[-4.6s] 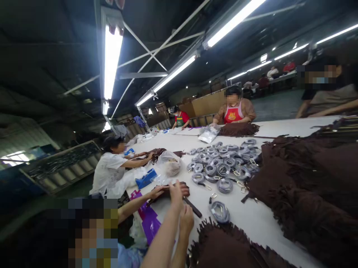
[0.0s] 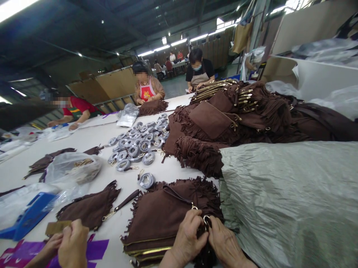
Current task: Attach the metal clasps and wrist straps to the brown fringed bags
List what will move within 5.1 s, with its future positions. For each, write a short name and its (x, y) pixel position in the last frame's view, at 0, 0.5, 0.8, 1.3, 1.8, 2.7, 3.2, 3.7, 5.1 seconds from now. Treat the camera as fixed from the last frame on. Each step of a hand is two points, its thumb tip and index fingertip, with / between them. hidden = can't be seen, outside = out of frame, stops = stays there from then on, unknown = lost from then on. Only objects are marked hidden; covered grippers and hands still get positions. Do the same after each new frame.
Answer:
left hand: (201, 231)/(204, 228) (202, 232)/(207, 229) (200, 231)/(203, 226) (202, 234)/(202, 225) (203, 231)/(202, 223) (204, 218)/(204, 224) (197, 233)/(205, 225) (201, 233)/(205, 226) (209, 238)/(204, 226)
right hand: (213, 227)/(206, 220) (213, 228)/(208, 219) (212, 229)/(207, 220) (212, 229)/(205, 222) (214, 230)/(205, 227) (212, 228)/(207, 221) (215, 230)/(210, 226) (214, 230)/(208, 224) unknown

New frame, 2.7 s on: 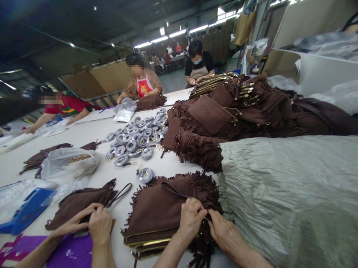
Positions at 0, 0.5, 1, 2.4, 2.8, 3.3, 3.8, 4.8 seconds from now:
stack of brown fringed bags: (169, 211) (169, 212) (169, 214) (174, 212) (175, 212) (177, 209) (166, 214) (161, 212)
left hand: (203, 211)/(203, 217) (196, 225)/(204, 217) (200, 226)/(204, 218) (209, 229)/(203, 218) (208, 227)/(205, 218) (210, 227)/(206, 218) (211, 229)/(208, 218) (203, 226)/(204, 222)

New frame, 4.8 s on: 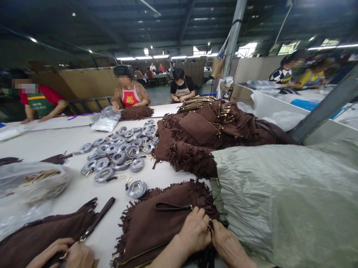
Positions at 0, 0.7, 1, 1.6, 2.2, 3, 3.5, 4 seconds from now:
brown wrist strap with gold clasp: (211, 225) (209, 225) (205, 220) (203, 220) (223, 232) (178, 192) stops
left hand: (207, 231)/(207, 226) (205, 227)/(206, 226) (202, 222)/(203, 221) (197, 219)/(201, 217) (190, 228)/(191, 209) (199, 231)/(197, 218) (201, 232)/(198, 220) (214, 210)/(212, 225)
right hand: (219, 232)/(211, 228) (217, 230)/(209, 224) (213, 226)/(207, 225) (210, 225)/(205, 223) (204, 210)/(202, 211) unknown

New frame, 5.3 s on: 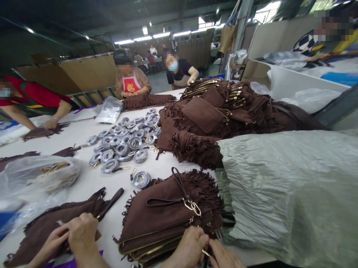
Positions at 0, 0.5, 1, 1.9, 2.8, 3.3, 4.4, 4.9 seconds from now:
brown wrist strap with gold clasp: (181, 186) (181, 186) (181, 186) (174, 181) stops
brown wrist strap with gold clasp: (208, 254) (218, 237) (222, 228) (221, 223) (215, 212) (209, 210) (196, 179) (198, 179)
left hand: (208, 237)/(206, 248) (202, 225)/(205, 229) (195, 194)/(194, 187) (212, 217)/(213, 214) (210, 215)/(209, 212) (209, 213)/(209, 213) (212, 224)/(210, 212) (219, 227)/(215, 216)
right hand: (214, 254)/(204, 246) (222, 243)/(216, 242) (225, 232)/(220, 231) (226, 227)/(220, 225) (222, 216)/(217, 215) (219, 213)/(212, 210) (198, 172)/(197, 178) (223, 218)/(221, 219)

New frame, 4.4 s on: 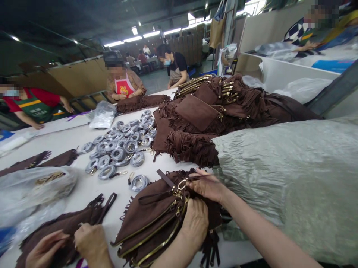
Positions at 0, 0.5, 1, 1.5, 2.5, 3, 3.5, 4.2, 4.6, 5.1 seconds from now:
stack of brown fringed bags: (165, 220) (168, 215) (170, 214) (166, 217) (166, 219) (166, 219) (165, 217) (170, 214) (170, 213) (164, 213)
brown wrist strap with gold clasp: hidden hidden hidden (239, 188) (227, 198) hidden hidden (224, 214) (222, 211) (224, 208)
left hand: (211, 223)/(209, 211) (218, 226)/(213, 214) (207, 209)/(213, 205) (194, 215)/(191, 204) (215, 215)/(218, 212) (216, 221)/(225, 212) (226, 210)/(224, 210) (221, 205)/(221, 207) (219, 202)/(219, 211) (217, 217)/(220, 210)
right hand: (193, 172)/(192, 178) (221, 216)/(220, 217) (219, 208)/(212, 206) (255, 205)/(239, 187) (230, 205)/(227, 204) unknown

